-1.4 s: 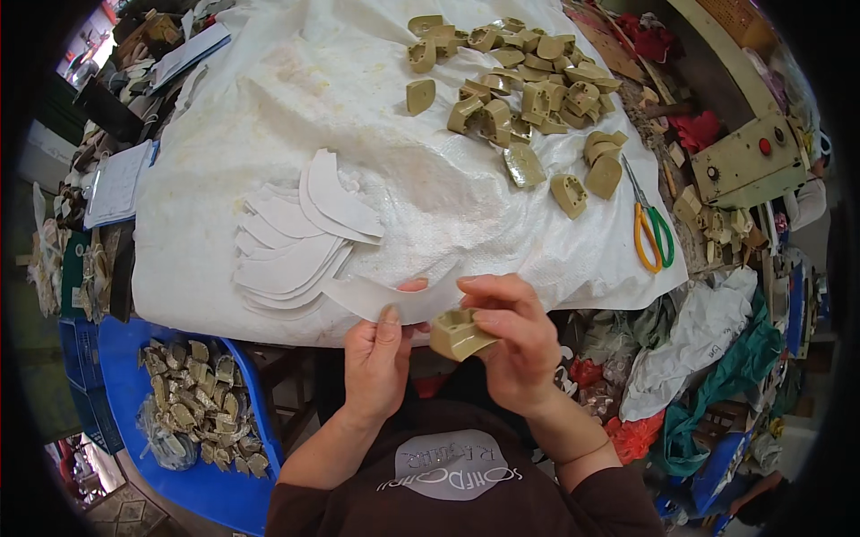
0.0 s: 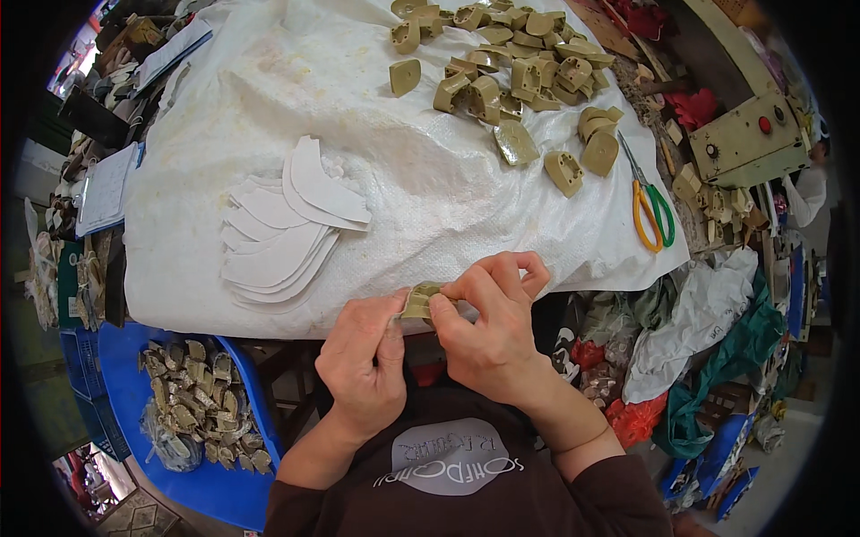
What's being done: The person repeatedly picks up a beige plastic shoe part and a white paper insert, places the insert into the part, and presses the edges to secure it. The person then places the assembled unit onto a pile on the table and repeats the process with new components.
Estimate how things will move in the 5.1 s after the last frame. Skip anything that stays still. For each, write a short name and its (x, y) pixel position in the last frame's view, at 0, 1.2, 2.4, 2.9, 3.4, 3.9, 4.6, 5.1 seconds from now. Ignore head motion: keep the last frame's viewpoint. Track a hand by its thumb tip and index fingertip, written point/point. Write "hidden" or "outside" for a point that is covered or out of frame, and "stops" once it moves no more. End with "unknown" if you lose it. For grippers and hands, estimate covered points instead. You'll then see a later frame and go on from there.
beige plastic shoe heel: (423, 301) (380, 309) (437, 334) (425, 318) (435, 319) (442, 305) (442, 355) (404, 319)
curved white paper insert: (402, 310) (408, 262) (447, 322) (430, 303) (437, 311) (423, 299) (463, 361) (392, 299)
left hand: (392, 317)/(399, 294) (381, 330)/(374, 335) (427, 343)/(423, 349) (420, 320)/(409, 313) (444, 328)/(427, 318) (411, 367)/(421, 306) (409, 349)/(415, 269) (392, 317)/(381, 261)
right hand: (444, 323)/(431, 310) (442, 339)/(442, 314) (450, 345)/(427, 282) (439, 313)/(432, 288) (439, 319)/(446, 309) (444, 337)/(446, 264) (423, 329)/(411, 325) (433, 330)/(403, 283)

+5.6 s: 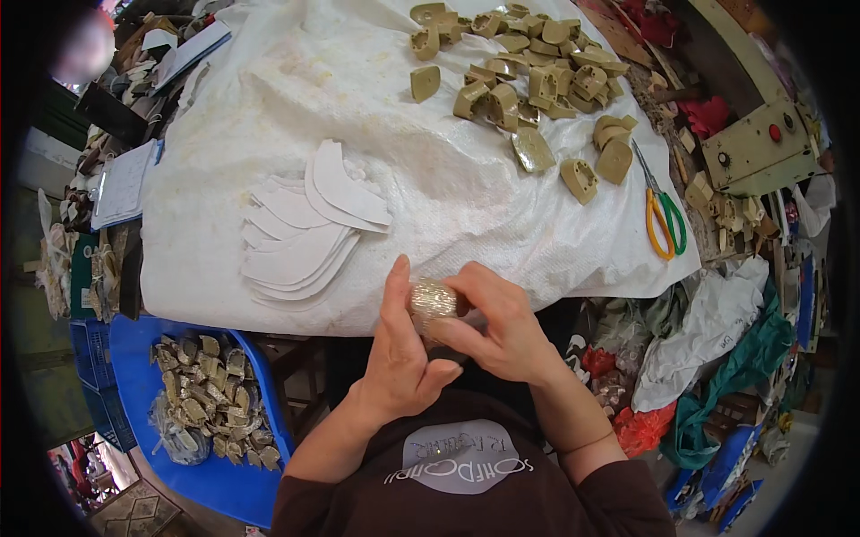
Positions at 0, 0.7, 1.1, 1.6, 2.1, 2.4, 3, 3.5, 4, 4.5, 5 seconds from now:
beige plastic shoe heel: (434, 306) (449, 324) (449, 315) (421, 309) (181, 392) hidden hidden hidden hidden hidden hidden
curved white paper insert: (433, 297) (449, 342) (458, 334) (428, 285) (181, 389) hidden hidden hidden hidden hidden hidden
beige plastic shoe heel: (579, 180) (579, 180) (579, 180) (579, 180) (579, 180) (579, 180) (579, 180) (578, 179) (541, 228) (500, 269) (450, 325)
curved white paper insert: (340, 191) (340, 191) (340, 191) (340, 191) (340, 191) (345, 176) (340, 246) (396, 271) (402, 272) (384, 290) (399, 299)
left hand: (463, 370)/(407, 260) (447, 336)/(437, 290) (461, 319)/(430, 296) (434, 313)/(399, 293) (192, 389)/(166, 388) (217, 344)/(189, 328) (339, 291)/(349, 262) (390, 277)/(407, 244) (399, 280)/(415, 250) (366, 292)/(400, 263) (394, 303)/(428, 277)
right hand: (433, 334)/(440, 289) (462, 284)/(445, 286) (469, 282)/(445, 273) (427, 314)/(423, 265) (377, 229)/(380, 187) (388, 210)/(385, 193) (395, 289)/(385, 284) (578, 186)/(599, 164) (547, 235)/(548, 202) (500, 289)/(513, 250) (459, 314)/(465, 306)

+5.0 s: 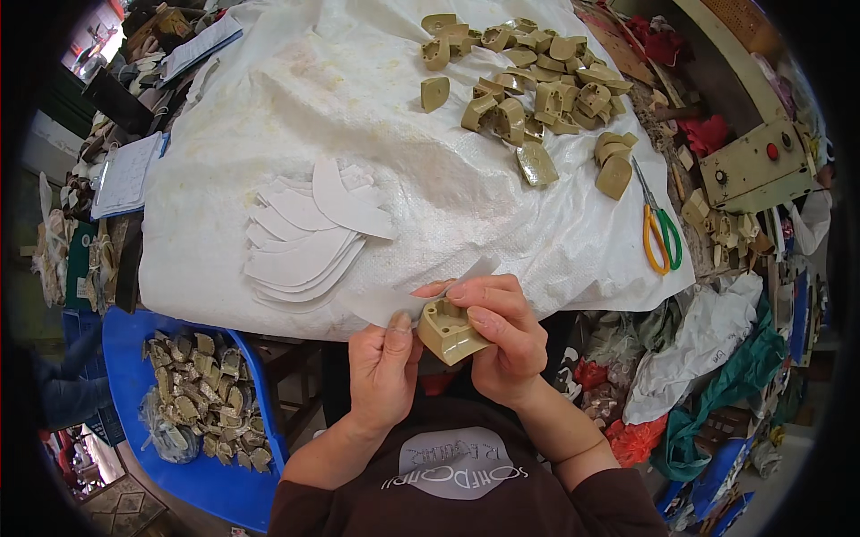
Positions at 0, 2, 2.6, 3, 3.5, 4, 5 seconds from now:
beige plastic shoe heel: (453, 332) (399, 305) (459, 332) (450, 328) (456, 332) (461, 327) (445, 333)
curved white paper insert: (403, 305) (420, 268) (466, 311) (464, 317) (460, 318) (461, 319) (432, 314)
left hand: (397, 309)/(430, 285) (398, 326)/(396, 327) (449, 354)/(451, 356) (438, 348)/(435, 348) (444, 338)/(435, 329) (460, 335)/(453, 326) (425, 334)/(415, 272)
right hand: (460, 322)/(469, 314) (446, 350)/(450, 315) (498, 326)/(468, 314) (475, 328)/(454, 295) (470, 316)/(457, 279) (463, 327)/(467, 316) (443, 357)/(445, 306)

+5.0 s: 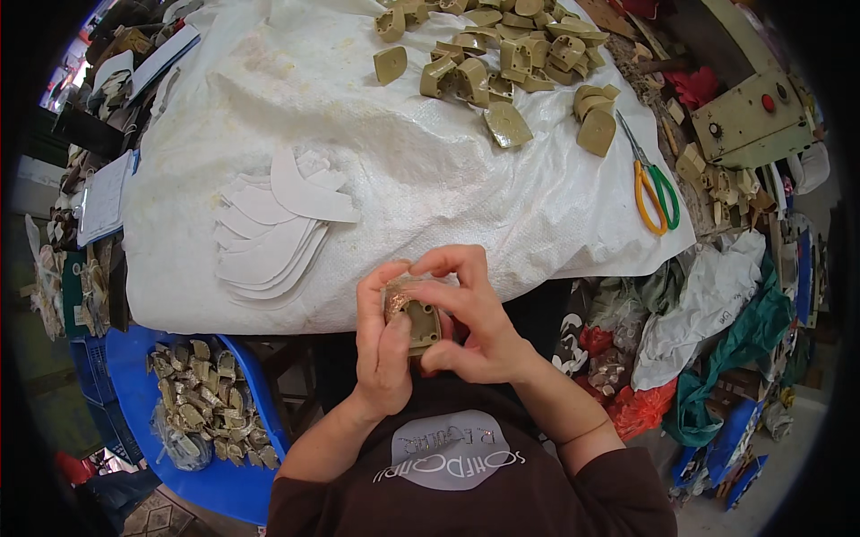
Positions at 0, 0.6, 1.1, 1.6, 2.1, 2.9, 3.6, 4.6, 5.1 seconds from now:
beige plastic shoe heel: (415, 318) (402, 305) (397, 295) (424, 306) (438, 317) (428, 291) (245, 333) hidden hidden
curved white paper insert: (399, 298) (387, 282) (382, 271) (411, 283) (434, 290) (440, 275) (242, 320) hidden hidden
curved white paper insert: (302, 195) (302, 195) (302, 195) (302, 195) (302, 195) (302, 195) (302, 195) (406, 184) (402, 249)
left hand: (395, 320)/(385, 254) (382, 302)/(366, 243) (328, 303)/(361, 232) (434, 332)/(408, 276) (440, 332)/(417, 290) (429, 306)/(414, 266) (265, 338)/(225, 322) (349, 236)/(412, 213) (376, 220)/(422, 207)
right hand: (417, 343)/(410, 289) (428, 316)/(396, 270) (467, 286)/(418, 246) (451, 280)/(435, 274) (453, 279)/(432, 280) (422, 304)/(413, 256) (374, 256)/(366, 211) (482, 240)/(475, 227) (499, 237)/(492, 211)

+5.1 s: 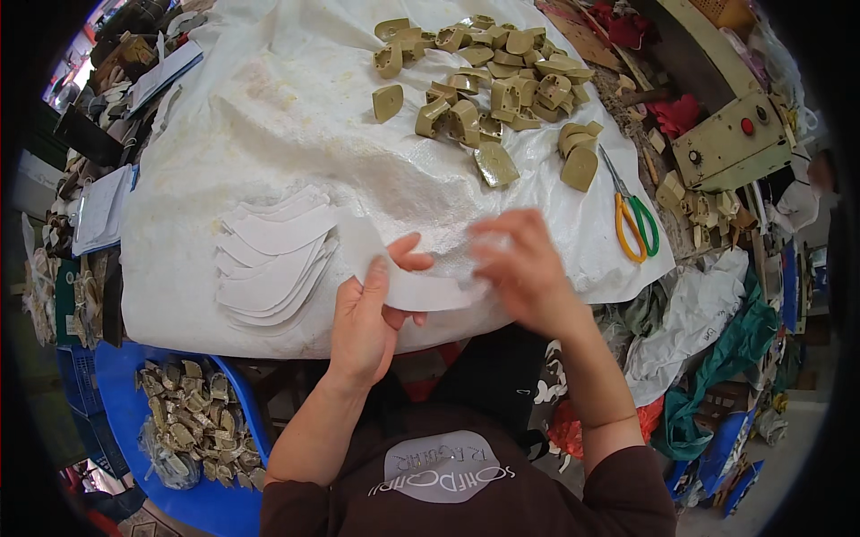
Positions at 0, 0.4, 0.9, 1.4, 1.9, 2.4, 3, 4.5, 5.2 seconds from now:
beige plastic shoe heel: (496, 164) (508, 153) (539, 178) (510, 251) (543, 261) (420, 353) (414, 339) (403, 343) (422, 354)
curved white paper insert: (396, 282) (386, 271) (396, 274) (369, 289) (351, 308) (367, 327) (374, 333) (395, 370) (434, 333)
left hand: (372, 254)/(415, 241) (374, 262)/(421, 247) (386, 265)/(425, 252) (357, 285)/(388, 254) (339, 311)/(371, 280) (373, 335)/(403, 309) (375, 344)/(392, 306) (407, 356)/(400, 350) (415, 374)/(420, 372)
right hand: (486, 270)/(481, 247) (510, 156)/(514, 146) (559, 153)/(558, 163) (516, 262)/(492, 233) (544, 260)/(544, 243) (430, 339)/(437, 334) (418, 338)/(427, 322) (417, 361)/(414, 338) (470, 339)/(437, 334)

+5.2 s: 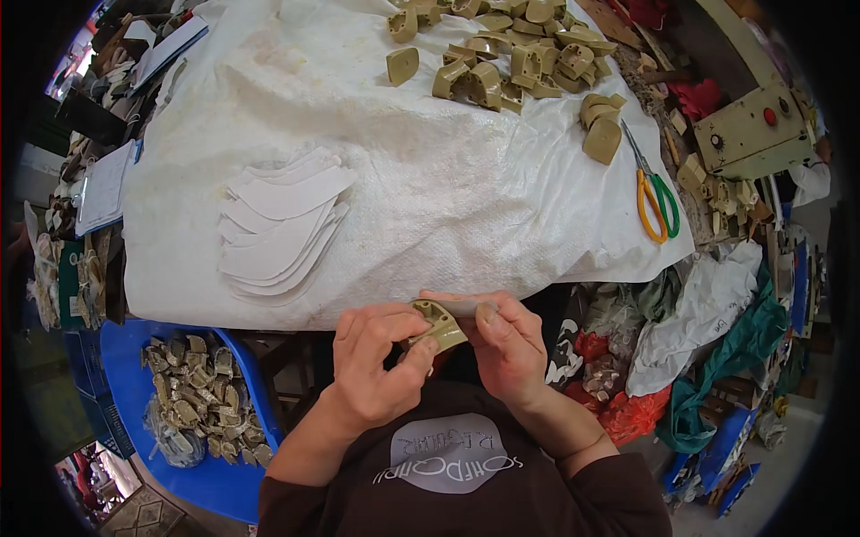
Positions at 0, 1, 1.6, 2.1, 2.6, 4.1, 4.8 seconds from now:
beige plastic shoe heel: (435, 326) (435, 324) (436, 317) (443, 313) (425, 319) (436, 301) (436, 314)
curved white paper insert: (450, 303) (436, 304) (441, 304) (447, 294) (410, 301) (437, 289) (439, 287)
left hand: (427, 348)/(433, 346) (429, 336)/(425, 339) (436, 322)/(424, 317) (444, 343)/(442, 331) (417, 322)/(421, 261) (453, 343)/(400, 256) (432, 330)/(421, 281)
right hand: (487, 312)/(452, 306) (445, 323)/(430, 275) (441, 321)/(446, 305) (456, 331)/(438, 274) (428, 350)/(432, 284) (430, 316)/(428, 273) (454, 276)/(436, 278)

